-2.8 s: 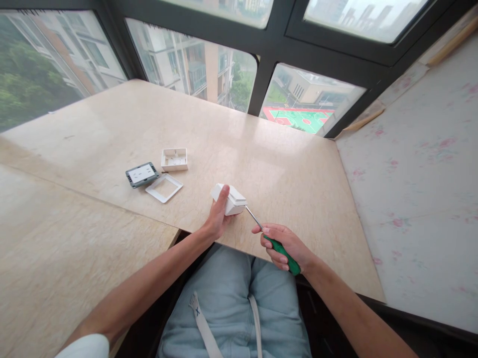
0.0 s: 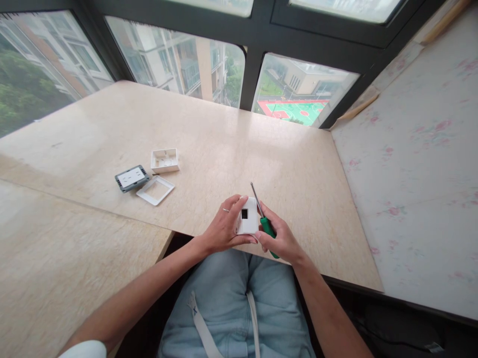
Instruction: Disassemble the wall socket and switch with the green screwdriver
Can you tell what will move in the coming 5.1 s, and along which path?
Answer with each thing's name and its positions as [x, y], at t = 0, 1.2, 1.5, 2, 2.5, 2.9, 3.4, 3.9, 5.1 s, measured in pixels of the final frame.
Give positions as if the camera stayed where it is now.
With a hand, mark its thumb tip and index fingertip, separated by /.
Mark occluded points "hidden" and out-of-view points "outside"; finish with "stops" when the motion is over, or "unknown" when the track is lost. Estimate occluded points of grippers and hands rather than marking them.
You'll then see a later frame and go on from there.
green-handled screwdriver: hidden [263, 214] [264, 213] [260, 212] [257, 216] [261, 221] [262, 225] [259, 226] [254, 223]
white wall switch box: [246, 216] [246, 223] [246, 222] [245, 219] [240, 208] [241, 213] [240, 214] stops
left hand: [254, 245]/[247, 197] [247, 236]/[254, 225] [246, 234]/[254, 224] [255, 239]/[249, 209] [247, 216]/[231, 185] [250, 220]/[237, 189] [248, 229]/[237, 186] [248, 230]/[244, 193] [248, 228]/[243, 205]

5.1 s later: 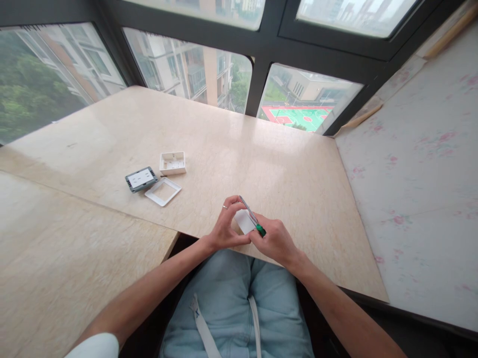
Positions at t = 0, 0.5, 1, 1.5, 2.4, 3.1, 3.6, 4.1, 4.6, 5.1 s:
green-handled screwdriver: [258, 227] [262, 225] [258, 225] [252, 224] [245, 219] [256, 220] [280, 204] [277, 202] [280, 199] [280, 199]
white wall switch box: [244, 221] [245, 213] [238, 216] [235, 217] [244, 208] [245, 210] [239, 209] [240, 210] [245, 213] [246, 206]
left hand: [252, 232]/[249, 208] [251, 226]/[249, 196] [247, 224]/[234, 194] [244, 226]/[233, 199] [252, 219]/[239, 192] [252, 222]/[236, 197] [246, 218]/[226, 198] [239, 213]/[225, 196] [247, 209]/[231, 195] [250, 195]/[236, 186]
right hand: [256, 230]/[245, 219] [257, 226]/[247, 215] [252, 226]/[244, 225] [250, 228]/[249, 229] [252, 221]/[244, 207] [257, 220]/[247, 212] [272, 204]/[268, 203] [275, 206]/[272, 200] [259, 225]/[241, 201] [261, 215]/[240, 202]

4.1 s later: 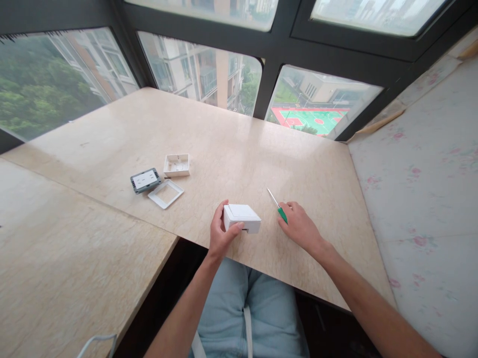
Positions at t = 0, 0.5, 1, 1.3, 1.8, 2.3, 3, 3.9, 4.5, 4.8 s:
white wall switch box: [242, 219] [247, 222] [249, 215] [249, 198] [249, 199] [253, 211] [260, 224] [263, 226] [252, 219] [259, 220]
left hand: [241, 222]/[227, 203] [249, 219]/[233, 201] [253, 204]/[240, 192] [251, 183]/[236, 181] [258, 198]/[238, 185] [263, 217]/[249, 195] [270, 233]/[259, 206] [273, 231]/[256, 208] [257, 211]/[244, 208] [265, 211]/[259, 209]
right hand: [280, 216]/[277, 209] [261, 236]/[243, 209] [264, 226]/[242, 210] [263, 208]/[240, 187] [258, 206]/[246, 184] [264, 224]/[253, 200] [271, 240]/[255, 212] [277, 220]/[260, 211] [265, 213]/[258, 208] [273, 211]/[261, 212]

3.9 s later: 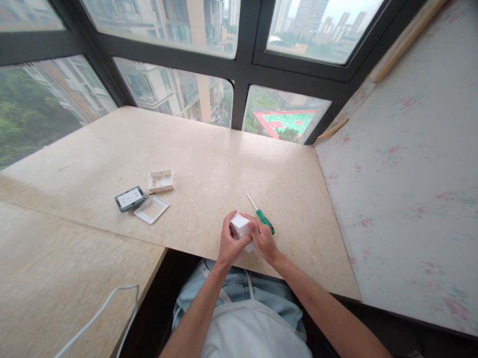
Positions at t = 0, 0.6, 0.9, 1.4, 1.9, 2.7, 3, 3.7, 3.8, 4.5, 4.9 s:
white wall switch box: [240, 228] [232, 223] [237, 223] [239, 222] [238, 223] [237, 227] [240, 229] [242, 233] stops
white square switch frame: hidden hidden hidden hidden [242, 215] [240, 222] [244, 225] [247, 228] stops
left hand: [249, 231]/[235, 212] [234, 216]/[226, 214] [242, 215]/[238, 214] [244, 215]/[242, 213] [242, 217]/[237, 213] [229, 211]/[231, 212] [234, 211]/[234, 214] [241, 219]/[239, 217] [242, 219]/[239, 217] [242, 218]/[239, 216] [243, 221]/[239, 218]
right hand: [249, 221]/[238, 215] [240, 217]/[236, 213] [247, 214]/[239, 216] [249, 212]/[244, 217] [249, 212]/[242, 212] [245, 230]/[238, 215] [246, 236]/[233, 215] [251, 241]/[235, 220] [251, 241]/[236, 220] [251, 242]/[234, 227] [252, 245]/[237, 228]

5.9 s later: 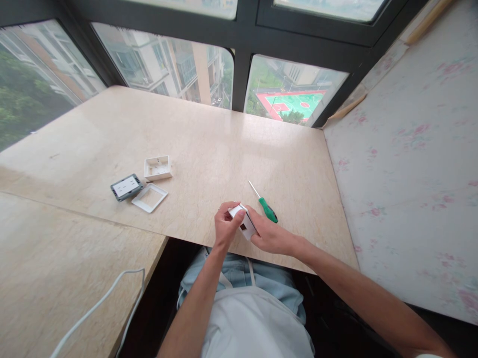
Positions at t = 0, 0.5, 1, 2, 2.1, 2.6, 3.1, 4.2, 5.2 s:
white wall switch box: [243, 222] [240, 223] [245, 223] [247, 224] [248, 224] [248, 221] [245, 212] [248, 218] [197, 213]
white square switch frame: [249, 219] [245, 219] [250, 219] [252, 221] [253, 221] [256, 218] [255, 212] [255, 206] [213, 180]
left hand: [243, 210]/[239, 205] [240, 207]/[239, 207] [240, 205]/[242, 207] [243, 204]/[246, 205] [245, 205]/[246, 205] [263, 231]/[239, 195] [260, 224]/[240, 199] [256, 226]/[253, 209] [181, 204]/[199, 201]
right hand: [253, 234]/[236, 210] [256, 232]/[237, 208] [254, 239]/[238, 208] [255, 240]/[238, 213] [256, 240]/[238, 215] [256, 241]/[244, 210] [256, 231]/[245, 202] [257, 218]/[248, 206] [214, 183]/[214, 179]

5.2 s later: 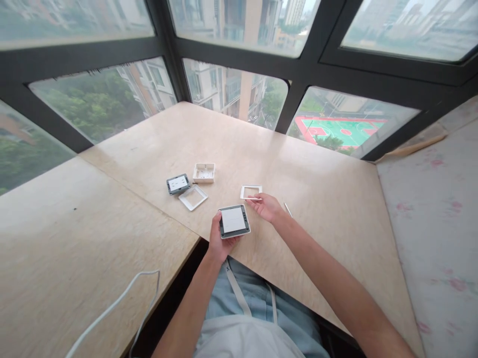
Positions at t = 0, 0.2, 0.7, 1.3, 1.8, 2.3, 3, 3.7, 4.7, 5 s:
green-handled screwdriver: [288, 210] [288, 210] [288, 210] [299, 230] [328, 258] [320, 266] [322, 264] [326, 263] [310, 270] [322, 265]
white wall switch box: [234, 222] [231, 220] [246, 221] [275, 234] [270, 223] [275, 225] [274, 225] [274, 223] [270, 226] [271, 225]
white square switch frame: [252, 193] [228, 187] stops
small white switch rocker: [234, 225] [231, 223] [249, 224] [278, 239] [276, 223] [280, 227] [282, 228] [282, 224] [412, 272] [412, 272]
left hand: [223, 210]/[237, 210] [220, 210]/[228, 210] [244, 220]/[243, 214] [270, 227]/[270, 224] [265, 220]/[265, 210] [272, 216]/[273, 207] [276, 215]/[272, 209] [281, 213]/[274, 213] [270, 216]/[267, 215] [271, 214]/[269, 213]
right hand: [251, 196]/[253, 193] [238, 195]/[238, 193] [301, 214]/[299, 209] [296, 235]/[298, 227] [327, 255]/[314, 247] [318, 267]/[310, 273] [319, 264]/[315, 275] [318, 257]/[313, 264] [309, 260]/[297, 264] [319, 257]/[305, 255]

